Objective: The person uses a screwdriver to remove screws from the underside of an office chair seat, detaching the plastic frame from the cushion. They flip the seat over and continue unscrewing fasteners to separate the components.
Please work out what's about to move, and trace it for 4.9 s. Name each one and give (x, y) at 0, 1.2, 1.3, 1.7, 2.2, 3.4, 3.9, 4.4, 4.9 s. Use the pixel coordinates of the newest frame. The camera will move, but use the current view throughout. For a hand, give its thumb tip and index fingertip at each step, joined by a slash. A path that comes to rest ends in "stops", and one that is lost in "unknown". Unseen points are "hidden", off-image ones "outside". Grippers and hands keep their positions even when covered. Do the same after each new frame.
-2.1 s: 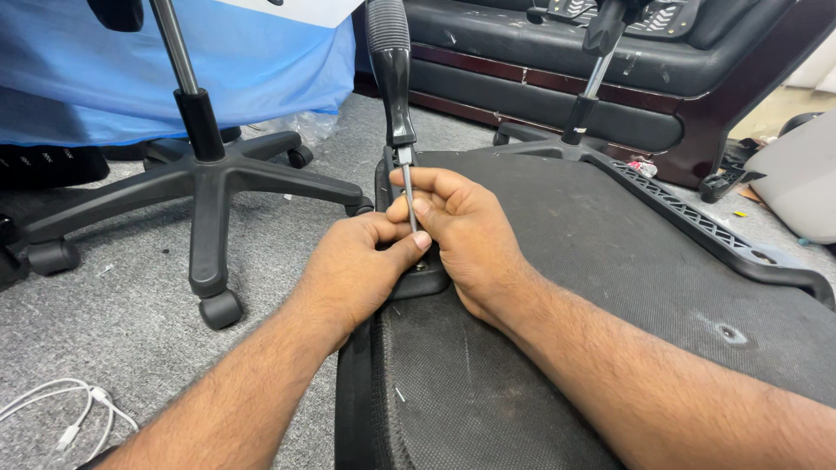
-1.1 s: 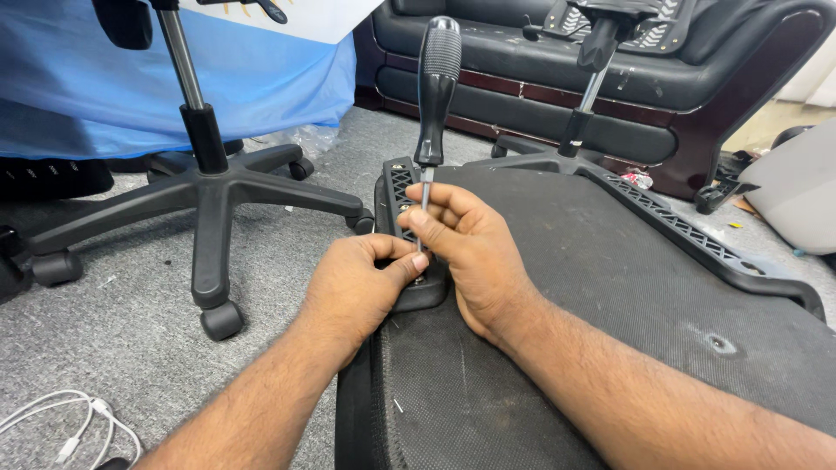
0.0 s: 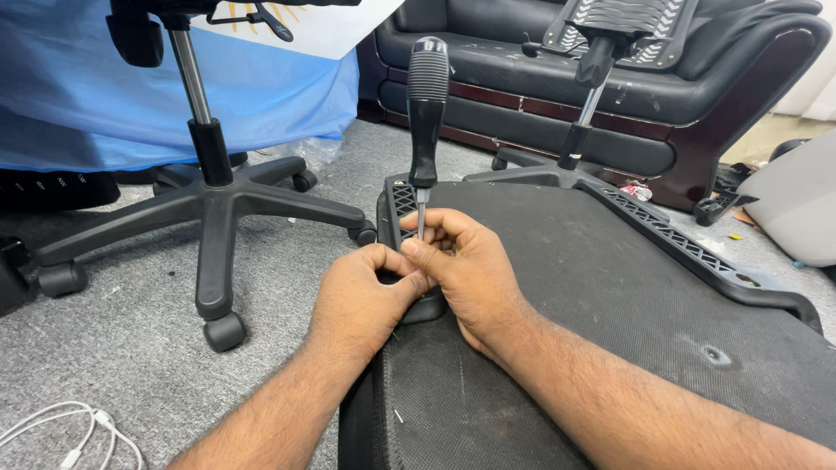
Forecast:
black-handled screwdriver: (423, 159) (451, 158) (452, 158) (440, 157) stops
left hand: (429, 280)/(413, 286) (422, 278)/(423, 269) (424, 277)/(425, 272) (434, 286)/(419, 287) (435, 286)/(417, 292) (435, 286)/(419, 289) (438, 286)/(416, 291) stops
right hand: (409, 244)/(403, 227) (424, 238)/(418, 218) (425, 237)/(417, 215) (426, 237)/(414, 209) (415, 244)/(410, 224) (421, 237)/(415, 218) (427, 235)/(414, 214) (417, 243)/(414, 226) (427, 237)/(411, 218)

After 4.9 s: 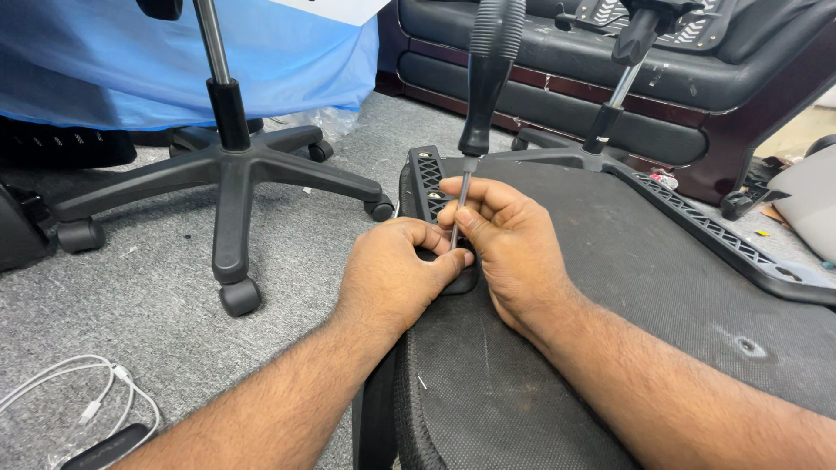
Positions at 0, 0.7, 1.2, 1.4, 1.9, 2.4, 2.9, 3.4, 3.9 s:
black-handled screwdriver: (477, 128) (471, 130) (472, 128) (456, 132) (472, 127) (466, 128) (473, 128) stops
left hand: (469, 261)/(444, 268) (468, 259)/(442, 271) (470, 263)/(447, 269) (472, 264)/(446, 270) (463, 262)/(443, 270) (468, 260)/(443, 272) (471, 263)/(443, 270) (451, 263)/(442, 259) (457, 268)/(433, 270)
right hand: (459, 209)/(443, 188) (448, 220)/(444, 205) (457, 211)/(445, 194) (458, 214)/(443, 194) (442, 216)/(444, 209) (446, 222)/(441, 209) (453, 218)/(443, 206) (459, 212)/(441, 196) (451, 217)/(438, 204)

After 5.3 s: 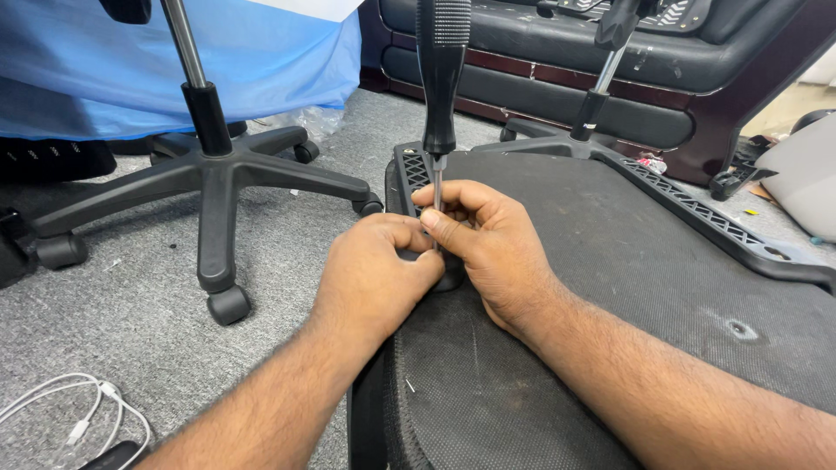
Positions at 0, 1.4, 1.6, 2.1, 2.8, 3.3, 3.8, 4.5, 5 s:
black-handled screwdriver: (439, 124) (460, 126) (459, 124) (458, 126) (449, 127) (445, 128) (440, 122) stops
left hand: (437, 262)/(429, 260) (461, 254)/(426, 246) (458, 253)/(425, 247) (434, 263)/(423, 247) (444, 260)/(422, 262) (441, 256)/(425, 250) (438, 257)/(422, 262) (438, 254)/(419, 259) (438, 251)/(418, 247)
right hand: (426, 215)/(416, 200) (446, 209)/(431, 180) (440, 207)/(429, 185) (432, 211)/(425, 186) (439, 211)/(429, 188) (434, 211)/(424, 183) (429, 217)/(420, 190) (432, 217)/(422, 187) (432, 214)/(420, 183)

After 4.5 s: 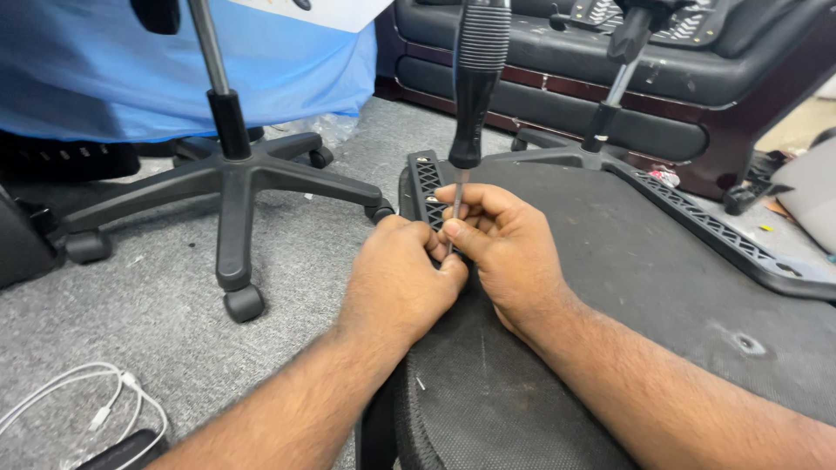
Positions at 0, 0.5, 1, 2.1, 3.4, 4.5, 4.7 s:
black-handled screwdriver: (468, 136) (464, 133) (483, 131) (466, 135) (442, 135) (464, 133) (465, 134)
left hand: (454, 262)/(435, 266) (454, 259)/(433, 254) (456, 255)/(438, 244) (444, 256)/(424, 244) (445, 251)/(422, 249) stops
right hand: (449, 226)/(440, 197) (449, 223)/(438, 193) (456, 213)/(449, 191) (436, 217)/(435, 192) (436, 207)/(425, 188) (441, 210)/(432, 197) (443, 210)/(434, 192)

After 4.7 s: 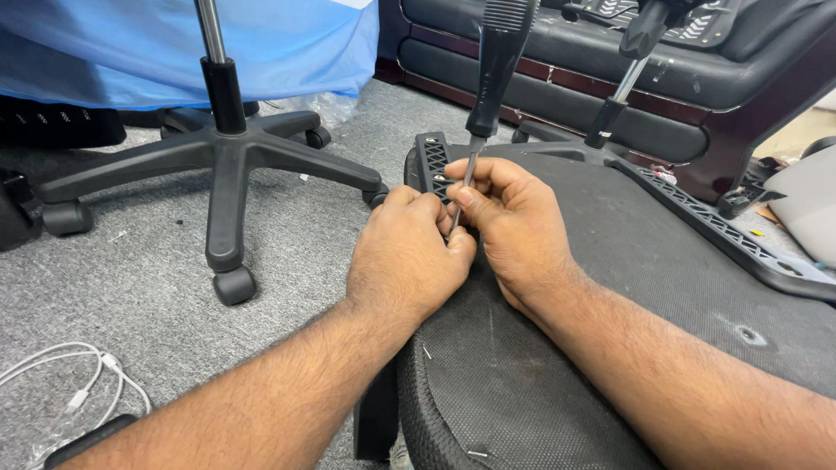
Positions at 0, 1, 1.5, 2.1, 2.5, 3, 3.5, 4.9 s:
black-handled screwdriver: (485, 112) (485, 114) (516, 96) (554, 78) (507, 83) (518, 98) (510, 98) (513, 107)
left hand: (460, 233)/(437, 230) (461, 239)/(440, 239) (470, 230)/(452, 222) (465, 209)/(465, 200) (461, 214)/(460, 213) (444, 228)/(449, 201) (442, 237)/(448, 226) (445, 241)/(448, 235)
right hand: (457, 189)/(448, 170) (464, 192)/(458, 160) (481, 180)/(476, 146) (515, 159)/(508, 122) (481, 166)/(470, 133) (484, 175)/(477, 142) (473, 182)/(469, 148) (473, 197)/(471, 148)

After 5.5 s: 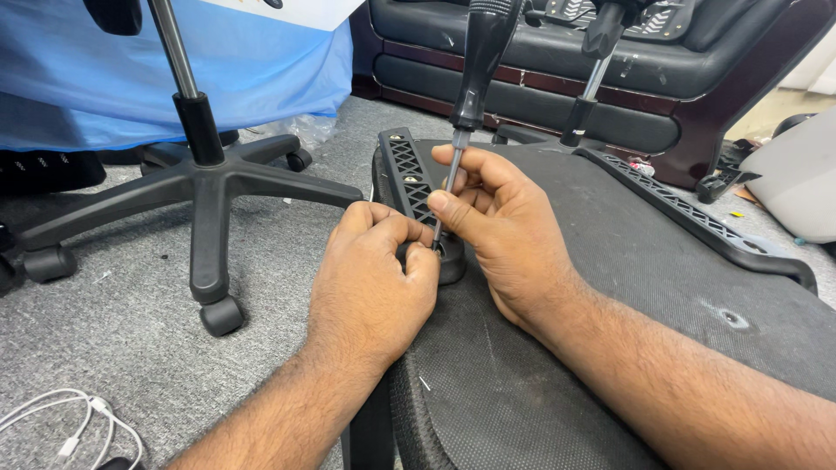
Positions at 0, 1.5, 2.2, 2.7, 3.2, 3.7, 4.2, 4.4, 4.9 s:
left hand: (417, 254)/(422, 244) (415, 255)/(420, 250) (414, 258)/(419, 246) (419, 250)/(420, 245) (428, 255)/(424, 251) (445, 257)/(433, 253) stops
right hand: (439, 200)/(436, 156) (453, 196)/(442, 165) (438, 204)/(434, 172) (442, 200)/(441, 168) (445, 201)/(443, 175) (452, 202)/(443, 169) (439, 207)/(438, 177) (438, 209)/(435, 183) (448, 204)/(437, 176)

